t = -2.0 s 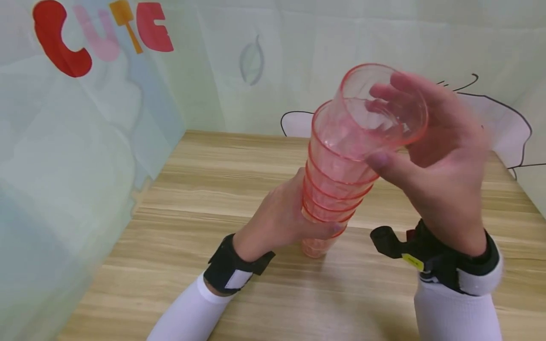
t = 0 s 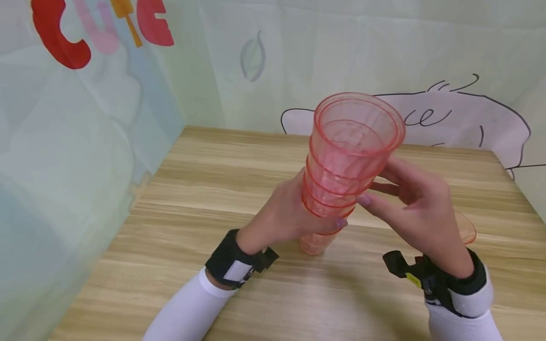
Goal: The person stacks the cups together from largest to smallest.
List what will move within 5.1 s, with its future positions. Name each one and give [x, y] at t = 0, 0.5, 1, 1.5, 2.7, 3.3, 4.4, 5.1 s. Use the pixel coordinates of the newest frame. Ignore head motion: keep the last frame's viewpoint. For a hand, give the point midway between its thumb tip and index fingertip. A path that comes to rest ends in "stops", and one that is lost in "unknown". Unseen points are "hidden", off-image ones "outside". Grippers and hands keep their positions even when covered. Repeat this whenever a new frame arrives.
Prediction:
right hand: [349, 177] [347, 189] [346, 193] [352, 198] [381, 201] [391, 203] [406, 206] [415, 207]

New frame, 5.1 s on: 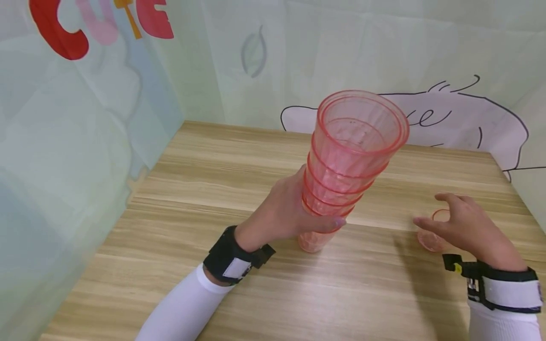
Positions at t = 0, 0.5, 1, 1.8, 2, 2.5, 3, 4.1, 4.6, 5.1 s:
small clear pink plastic cup: [440, 233] [440, 233] [441, 231] [438, 223] [435, 215] [434, 209] [431, 201] [426, 195] stops
right hand: [413, 207] [419, 212] [421, 216] [418, 207] [417, 200] [419, 190] [426, 182] [429, 175] [430, 172] [439, 170]

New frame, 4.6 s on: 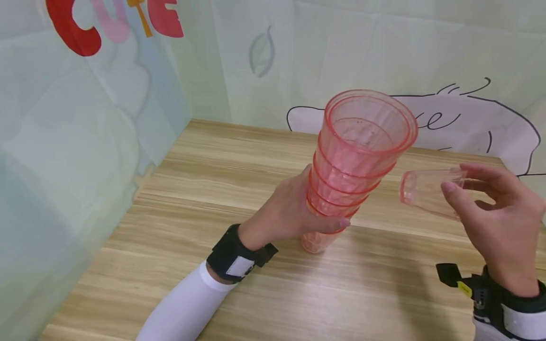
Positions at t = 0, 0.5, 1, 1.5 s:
small clear pink plastic cup: [435, 192] [440, 189] [446, 188] [451, 188]
right hand: [438, 174] [447, 172] [457, 171] [463, 172]

